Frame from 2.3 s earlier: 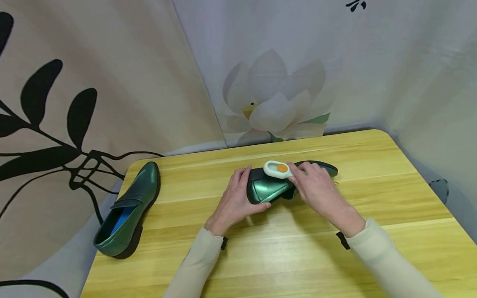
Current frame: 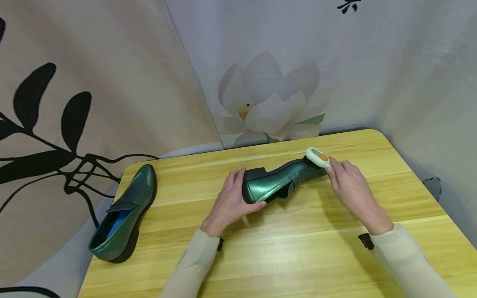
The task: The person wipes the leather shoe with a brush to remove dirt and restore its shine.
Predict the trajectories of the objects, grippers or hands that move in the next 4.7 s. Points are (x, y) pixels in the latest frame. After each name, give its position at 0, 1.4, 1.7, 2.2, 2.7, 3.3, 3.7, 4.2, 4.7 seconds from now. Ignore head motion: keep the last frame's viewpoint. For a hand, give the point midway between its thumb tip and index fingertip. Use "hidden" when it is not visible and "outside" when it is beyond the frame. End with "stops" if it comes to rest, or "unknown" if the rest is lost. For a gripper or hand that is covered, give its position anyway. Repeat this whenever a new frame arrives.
green leather loafer: (285, 177) (283, 175) (282, 173) (277, 169) (268, 168) (263, 171) (266, 167) stops
white and orange shoe brush: (320, 159) (340, 160) (344, 157) (338, 155) (328, 159) (325, 160) (317, 161) (314, 165) (313, 167)
left hand: (251, 184) (246, 184) (245, 183) (244, 181) (238, 182) (235, 175) (256, 164) (260, 167) (258, 169)
right hand: (326, 165) (340, 174) (344, 170) (340, 165) (331, 167) (329, 169) (323, 168) (315, 173) (313, 175)

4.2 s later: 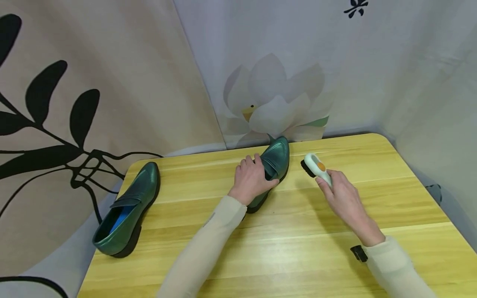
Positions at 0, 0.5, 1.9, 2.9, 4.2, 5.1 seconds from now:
green leather loafer: (271, 166) (272, 167) (209, 180) (195, 183) (191, 185) (191, 185)
white and orange shoe brush: (317, 167) (316, 170) (312, 168) (311, 168) (309, 170) (307, 171)
left hand: (262, 168) (260, 169) (197, 181) (185, 185) (130, 194) (123, 207)
right hand: (317, 176) (316, 177) (311, 176) (310, 175) (308, 177) (306, 178)

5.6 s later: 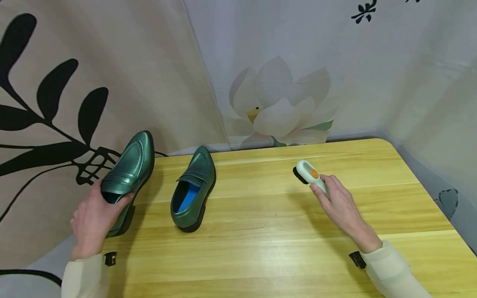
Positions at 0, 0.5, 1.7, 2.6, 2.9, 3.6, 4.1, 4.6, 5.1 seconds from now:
green leather loafer: (125, 181) (146, 159) (278, 185) (288, 196) (287, 197) (284, 194) (285, 194) (291, 191) (298, 187)
white and orange shoe brush: (311, 175) (313, 175) (319, 179) (313, 180) (313, 180) (308, 176) (309, 176) (315, 176) (323, 173)
left hand: (114, 187) (134, 162) (266, 178) (277, 187) (278, 186) (257, 189) (261, 191) (264, 187) (273, 181)

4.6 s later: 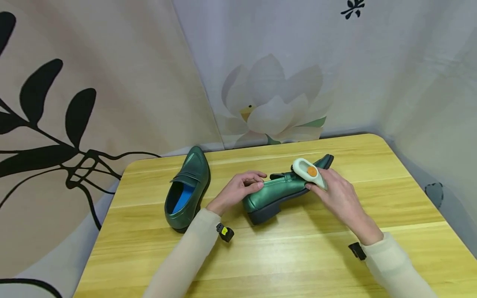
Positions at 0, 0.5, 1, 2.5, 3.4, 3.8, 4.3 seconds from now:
green leather loafer: (285, 188) (293, 184) (290, 182) (291, 181) stops
white and orange shoe brush: (309, 172) (317, 170) (314, 167) (318, 178) (291, 180) (280, 186) (273, 193)
left hand: (259, 185) (268, 179) (264, 176) (263, 175) (262, 179) stops
right hand: (306, 178) (313, 176) (312, 169) (318, 184) (291, 185) (281, 189) (275, 195)

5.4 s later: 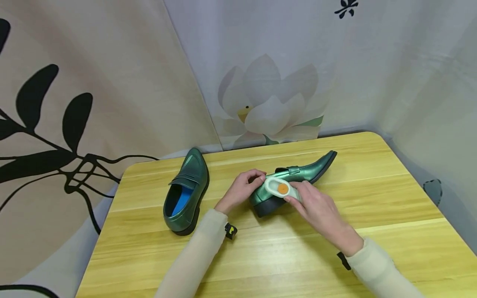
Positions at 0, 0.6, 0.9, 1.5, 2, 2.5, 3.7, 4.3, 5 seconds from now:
white and orange shoe brush: (282, 189) (290, 187) (312, 176) (283, 197) (318, 178) (301, 193) (310, 178) (319, 175) (328, 167)
right hand: (285, 191) (293, 190) (312, 182) (282, 200) (314, 185) (301, 197) (311, 181) (321, 177) (330, 168)

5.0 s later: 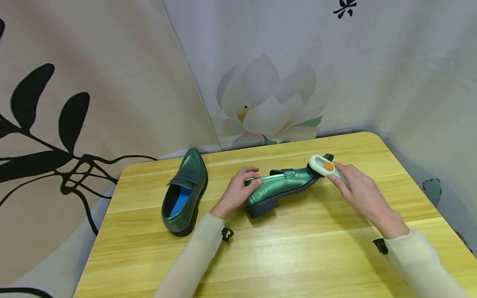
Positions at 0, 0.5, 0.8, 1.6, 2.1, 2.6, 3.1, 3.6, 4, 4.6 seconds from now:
white and orange shoe brush: (326, 167) (342, 153) (308, 171) (322, 165) (318, 170) (336, 159) (344, 154) (308, 176) (326, 164) (338, 159)
right hand: (329, 168) (341, 157) (310, 174) (323, 169) (321, 172) (336, 162) (345, 158) (310, 177) (325, 169) (338, 163)

